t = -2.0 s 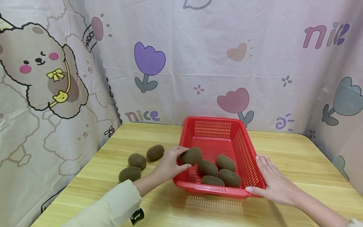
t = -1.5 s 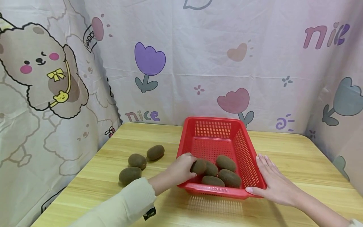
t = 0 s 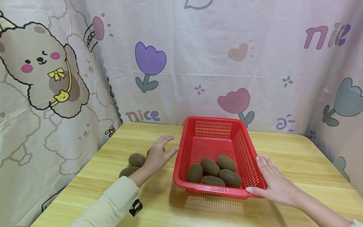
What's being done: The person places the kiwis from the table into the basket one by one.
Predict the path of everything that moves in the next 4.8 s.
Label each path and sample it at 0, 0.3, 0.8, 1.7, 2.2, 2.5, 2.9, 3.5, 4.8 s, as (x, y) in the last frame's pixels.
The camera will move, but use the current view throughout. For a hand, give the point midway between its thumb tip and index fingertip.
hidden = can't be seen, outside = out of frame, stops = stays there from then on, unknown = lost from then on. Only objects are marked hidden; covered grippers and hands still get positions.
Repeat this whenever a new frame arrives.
brown kiwi: (150, 152) (150, 152) (157, 151) (157, 152) (159, 152) (161, 153) (164, 151) (168, 143) (201, 149)
left hand: (173, 144) (167, 146) (157, 149) (152, 151) (154, 152) (156, 153) (158, 152) (163, 144) (199, 150)

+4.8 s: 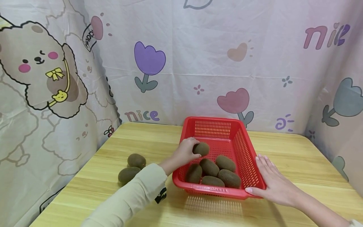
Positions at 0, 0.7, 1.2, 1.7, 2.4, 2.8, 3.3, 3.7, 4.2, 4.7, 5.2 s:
brown kiwi: (201, 149) (199, 152) (198, 156) stops
left hand: (198, 151) (196, 156) (198, 153) (195, 146) (180, 151) (171, 156) (157, 160) (147, 165) (136, 169) (130, 173) (127, 177)

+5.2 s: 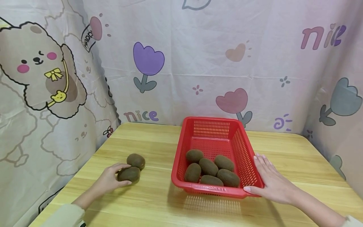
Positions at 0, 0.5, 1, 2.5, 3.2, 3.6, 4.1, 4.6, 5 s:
brown kiwi: (129, 175) (130, 176) (135, 173) (171, 142) (191, 137) (199, 142) (198, 146) (197, 138) (197, 138)
left hand: (126, 177) (127, 178) (132, 175) (169, 143) (188, 138) (196, 143) (195, 143) (182, 135) (175, 136)

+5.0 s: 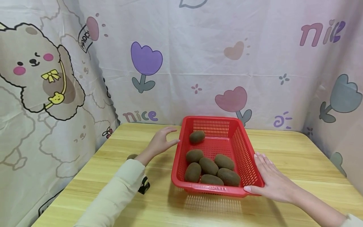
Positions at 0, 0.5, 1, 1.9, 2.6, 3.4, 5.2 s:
brown kiwi: (132, 158) (132, 158) (134, 160) (136, 162) (137, 162) (140, 157) (185, 137)
left hand: (175, 136) (163, 143) (153, 149) (136, 159) (132, 162) (135, 158) (180, 137)

